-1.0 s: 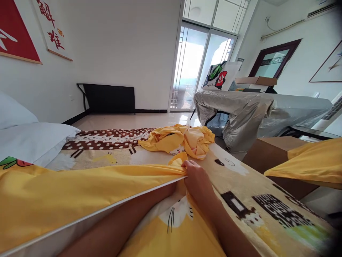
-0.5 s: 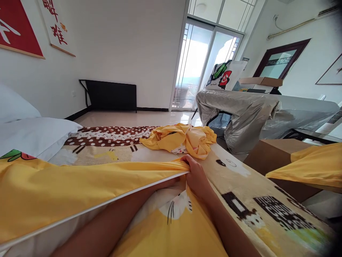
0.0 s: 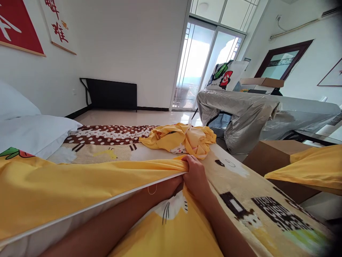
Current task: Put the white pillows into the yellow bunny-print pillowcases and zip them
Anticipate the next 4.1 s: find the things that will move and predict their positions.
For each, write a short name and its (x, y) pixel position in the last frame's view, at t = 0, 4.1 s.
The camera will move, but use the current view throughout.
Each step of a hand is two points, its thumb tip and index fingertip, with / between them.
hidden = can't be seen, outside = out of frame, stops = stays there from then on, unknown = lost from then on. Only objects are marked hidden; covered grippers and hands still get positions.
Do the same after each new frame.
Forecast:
yellow bunny-print pillowcase: (107, 194) (99, 200)
white pillow: (45, 238) (30, 253)
left hand: (184, 182)/(186, 175) (180, 182)/(186, 183)
right hand: (189, 173)/(180, 164) (179, 173)/(170, 169)

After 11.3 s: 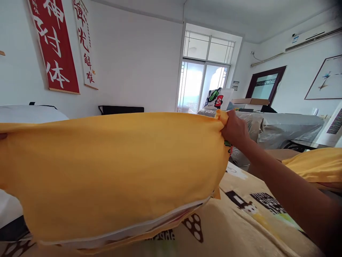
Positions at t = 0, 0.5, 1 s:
yellow bunny-print pillowcase: (118, 178) (106, 183) (128, 184)
white pillow: (134, 232) (154, 243) (134, 250)
right hand: (220, 124)/(222, 120) (209, 112)/(207, 112) (200, 105)/(194, 106)

